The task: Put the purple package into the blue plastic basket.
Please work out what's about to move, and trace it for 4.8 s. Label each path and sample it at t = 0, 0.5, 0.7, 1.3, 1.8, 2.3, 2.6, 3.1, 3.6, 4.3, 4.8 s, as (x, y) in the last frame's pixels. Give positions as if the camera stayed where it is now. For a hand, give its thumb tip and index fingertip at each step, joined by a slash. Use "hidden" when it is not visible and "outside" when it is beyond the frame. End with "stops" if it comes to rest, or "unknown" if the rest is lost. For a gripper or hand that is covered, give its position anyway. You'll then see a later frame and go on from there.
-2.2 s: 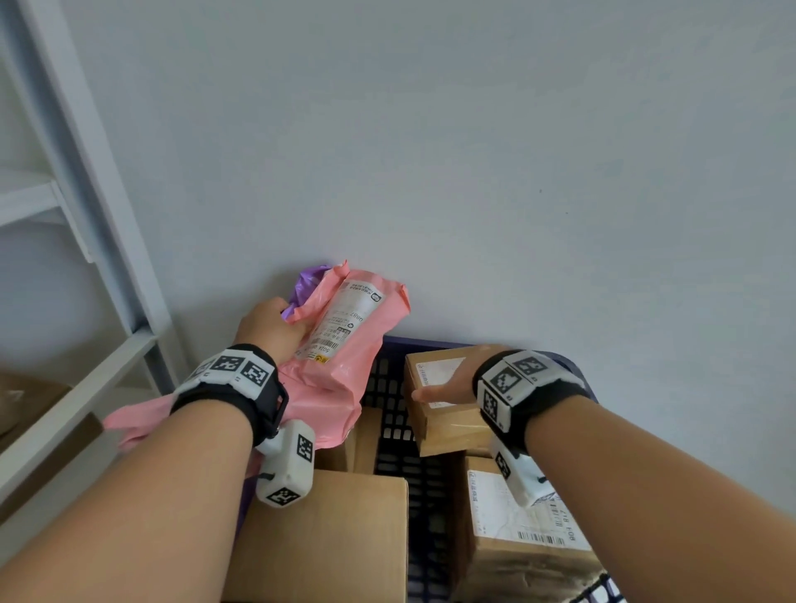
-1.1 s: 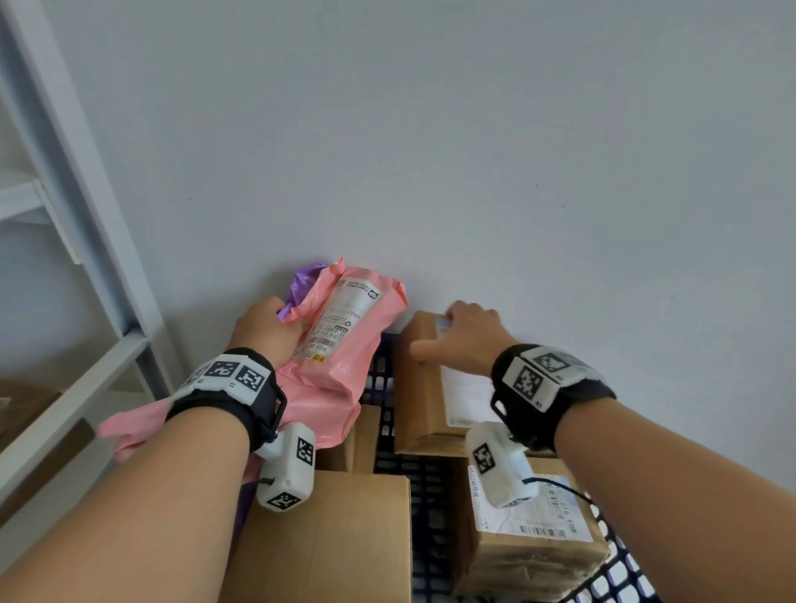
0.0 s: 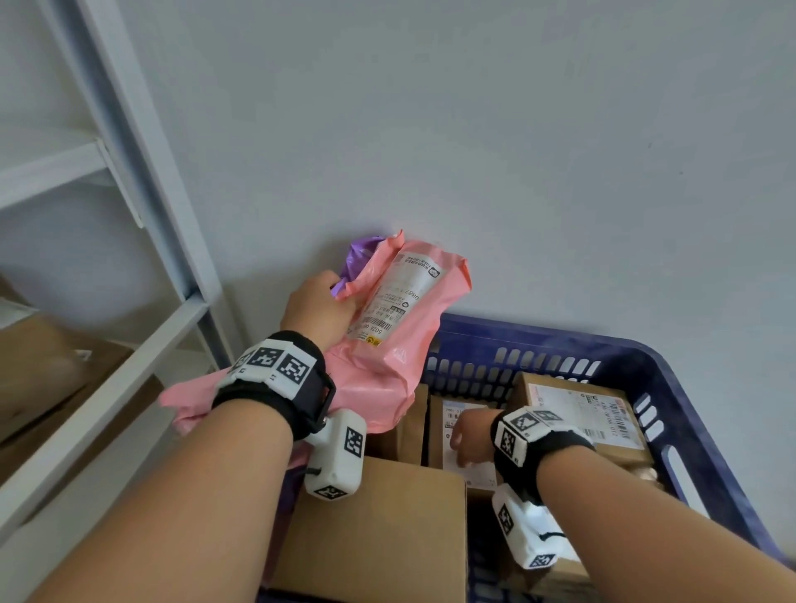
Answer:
flat cardboard box with label: (455, 444) (465, 501) stops
cardboard box with torn patch: (377, 528) (377, 528) (377, 528) (369, 528) (393, 525) (482, 467) (540, 417) (570, 395) (569, 397) (564, 383) (508, 392)
right hand: (460, 460)/(460, 443) (415, 422)/(429, 428) (372, 537)/(361, 464) (376, 592)/(338, 436) (410, 573)/(357, 433) (515, 499)/(451, 394) (557, 449)/(517, 350) (511, 473)/(470, 392) (500, 444)/(475, 402) (563, 360)/(594, 318) (532, 346)/(539, 326)

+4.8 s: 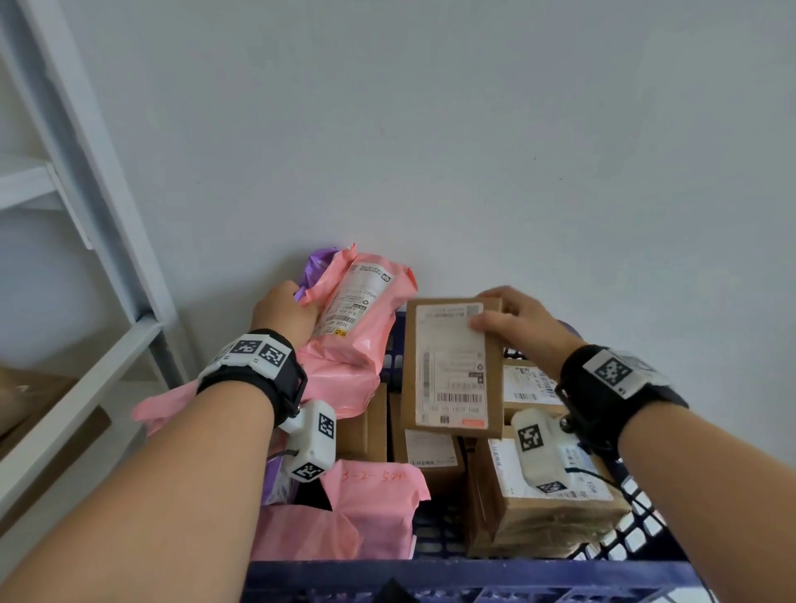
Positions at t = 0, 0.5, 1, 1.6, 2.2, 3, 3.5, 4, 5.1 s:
cardboard box with torn patch: (454, 366) (419, 404) (425, 395) (428, 378) stops
pink package with handwriting: (378, 504) (378, 504) (378, 504) (375, 505) (382, 500) (368, 516) (367, 526) (419, 531) (432, 527)
left hand: (309, 296)/(300, 313) (313, 294)/(301, 313) (314, 294)/(301, 310) (317, 291)/(301, 309) (298, 296)/(286, 287) (325, 323)/(320, 315) stops
right hand: (467, 320)/(471, 305) (430, 390)/(419, 352) (427, 442)/(397, 402) (374, 515)/(343, 448) (386, 479)/(335, 441) (364, 488)/(311, 502) (392, 517)/(357, 495) (430, 494)/(424, 477) (424, 489)/(386, 486)

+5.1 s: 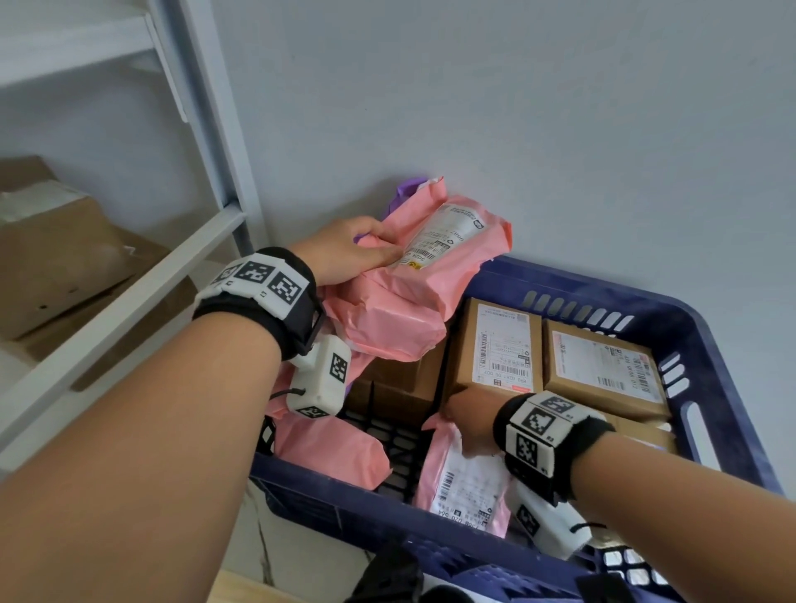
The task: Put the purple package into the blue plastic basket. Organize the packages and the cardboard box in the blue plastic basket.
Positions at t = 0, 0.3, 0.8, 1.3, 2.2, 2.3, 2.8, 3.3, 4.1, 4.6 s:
bunch of pink and purple packages: (423, 264) (420, 264) (422, 265) (422, 265) (420, 252) (425, 256) (447, 248) (620, 265) (618, 324) (618, 324)
pink package with handwriting: (466, 482) (467, 492) (457, 488) (461, 426) (477, 367) (475, 377) (481, 399) (652, 420) (661, 434) (661, 434)
flat pink package with label: (286, 383) (286, 383) (286, 383) (286, 383) (286, 383) (286, 383) (286, 383) (286, 383) (286, 383) (404, 333)
left hand: (403, 250)/(400, 237) (403, 250)/(401, 238) (401, 251)/(400, 238) (401, 251)/(400, 238) (386, 240)/(367, 202) (389, 248)/(356, 216) (422, 255)/(414, 224) (583, 265)/(572, 233) (497, 271)/(514, 265) (405, 338)/(397, 313)
right hand: (467, 442)/(428, 425) (477, 479)/(444, 430) (455, 475)/(462, 446) (459, 390)/(462, 368) (462, 307)/(463, 276) (466, 306)/(475, 263) (461, 323)/(449, 309) (618, 322)/(610, 309) (607, 240)/(588, 235) (451, 323)/(454, 326)

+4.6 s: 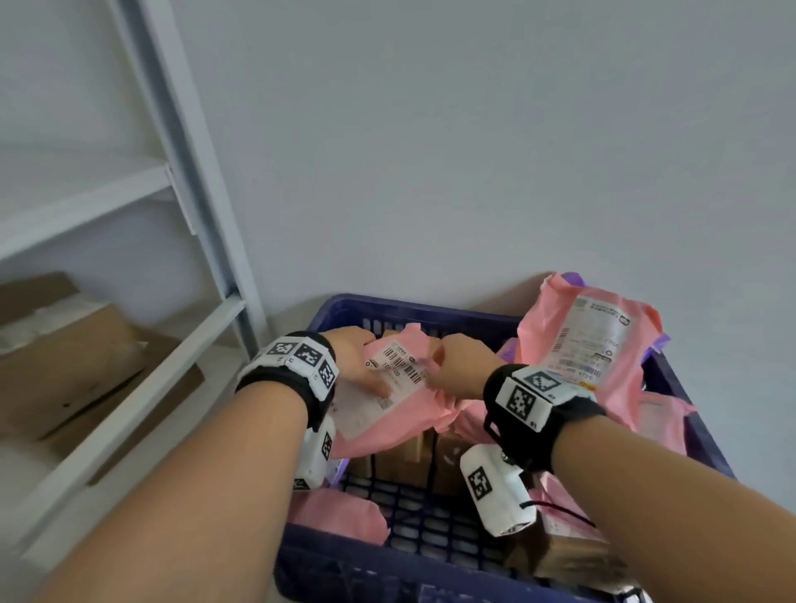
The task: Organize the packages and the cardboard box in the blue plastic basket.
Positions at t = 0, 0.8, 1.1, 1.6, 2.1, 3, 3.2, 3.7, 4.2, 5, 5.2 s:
flat pink package with label: (388, 392) (341, 335) stops
cardboard box with large label: hidden (393, 369) (397, 372) (402, 475) (429, 493) (431, 535) (436, 533) (445, 540) stops
cardboard box with taped seam: (404, 460) (404, 460) (404, 460) (404, 460) (404, 460) (404, 460) (404, 460) (403, 421) (403, 419) (410, 395) (408, 431)
left hand: (392, 397)/(384, 374) (323, 326)/(300, 273) (326, 324)/(305, 276) (328, 326)/(304, 283) (328, 323)/(304, 283) (328, 324)/(306, 289) (328, 324)/(306, 286) (324, 325)/(309, 286) (326, 325)/(306, 289) (329, 325)/(310, 281) (326, 326)/(309, 290)
right hand: (430, 378)/(434, 380) (352, 386)/(398, 333) (386, 358)/(424, 330) (441, 461)/(408, 412) (445, 471)/(429, 433) (426, 495)/(388, 494) (428, 488)/(401, 489) (393, 413)/(406, 401) (372, 425)/(413, 370) (384, 379)/(418, 330) (387, 445)/(406, 358)

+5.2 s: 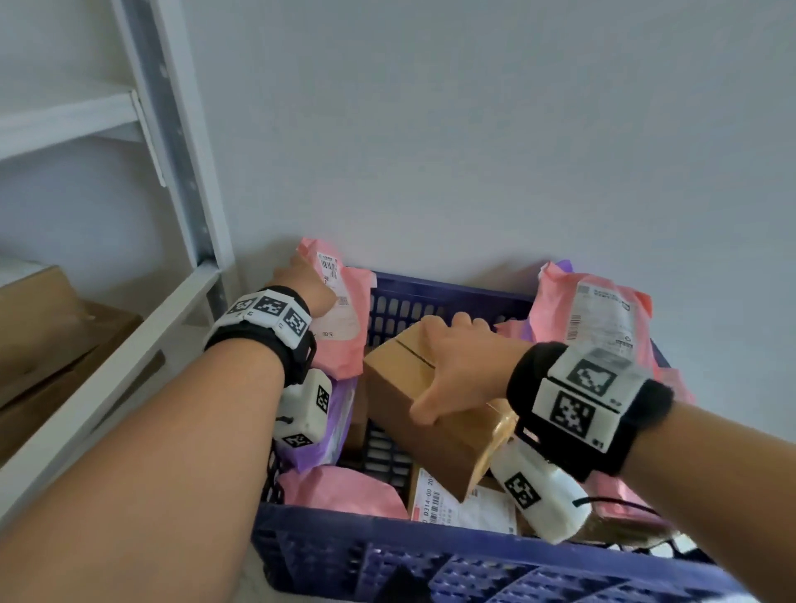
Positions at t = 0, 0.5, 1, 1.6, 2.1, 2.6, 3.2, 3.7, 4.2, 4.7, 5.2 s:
flat pink package with label: (338, 308) (337, 309) (337, 310) (337, 311) (321, 305) (262, 295) (321, 254) (308, 182) (303, 196) (309, 216) (304, 227)
cardboard box with taped seam: (435, 404) (433, 450) (453, 444) (475, 486) (478, 478) stops
purple package: (328, 425) (328, 425) (328, 425) (328, 425) (328, 425) (329, 406) (378, 265) (357, 197) (344, 144) (250, 161) (245, 177)
small cardboard box: (357, 420) (357, 420) (357, 420) (357, 420) (357, 420) (357, 420) (357, 420) (357, 420) (337, 378) (363, 384) (384, 403)
left hand: (321, 299)/(297, 260) (319, 305)/(300, 267) (319, 305)/(297, 271) (319, 304)/(292, 267) (311, 302)/(300, 288) (254, 287)/(256, 282) (318, 229)/(328, 233) (307, 164)/(312, 169) (296, 174)/(305, 173) (305, 195)/(314, 195) (301, 208)/(307, 207)
right hand: (417, 419)/(423, 330) (423, 460)/(411, 380) (436, 499)/(388, 375) (499, 536)/(416, 437) (399, 424)/(393, 382) (348, 395)/(295, 361) (364, 274)/(380, 285) (377, 307)/(370, 314) (345, 399)/(303, 383) (383, 391)/(373, 357) (368, 407)/(338, 389)

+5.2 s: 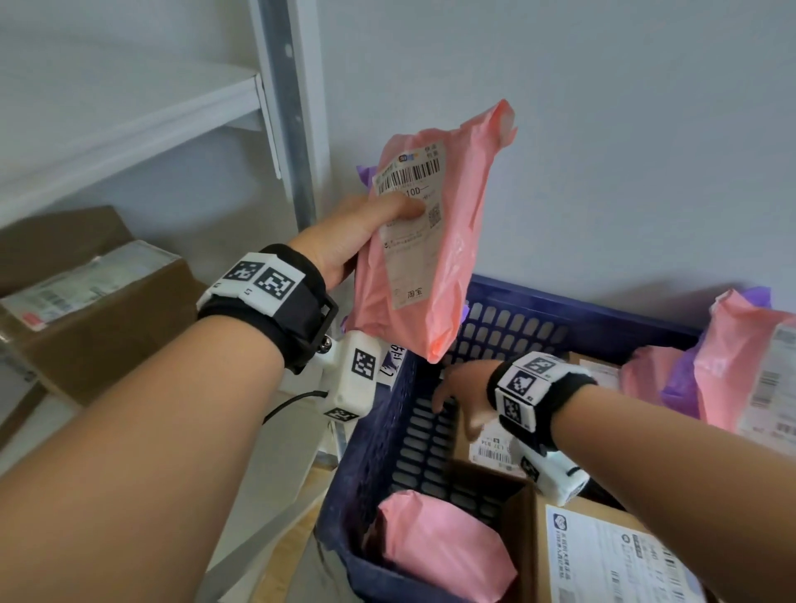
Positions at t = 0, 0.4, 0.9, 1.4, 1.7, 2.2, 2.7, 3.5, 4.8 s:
flat pink package with label: (423, 234) (414, 234) (413, 241) (403, 246) (399, 243) (413, 210) (423, 238) (434, 248) (369, 229)
purple package: (367, 177) (357, 180) (350, 188) (336, 197) (333, 196) (346, 161) (362, 188) (376, 196) (417, 309)
small pink package: (445, 545) (445, 545) (444, 543) (442, 500) (433, 504) (513, 392) (529, 399) (514, 384) (433, 503)
left hand: (423, 212)/(428, 208) (414, 213)/(419, 210) (412, 218)/(415, 217) (400, 224)/(403, 223) (396, 224)/(400, 220) (414, 184)/(417, 180) (427, 212)/(428, 210) (441, 221)/(436, 221) (370, 205)/(376, 205)
right hand: (466, 433)/(432, 403) (465, 463)/(467, 426) (425, 566)/(413, 485) (450, 471)/(447, 452) (418, 486)/(417, 455) (478, 317)/(493, 321) (543, 342)/(483, 329) (530, 368)/(471, 345) (432, 470)/(419, 444)

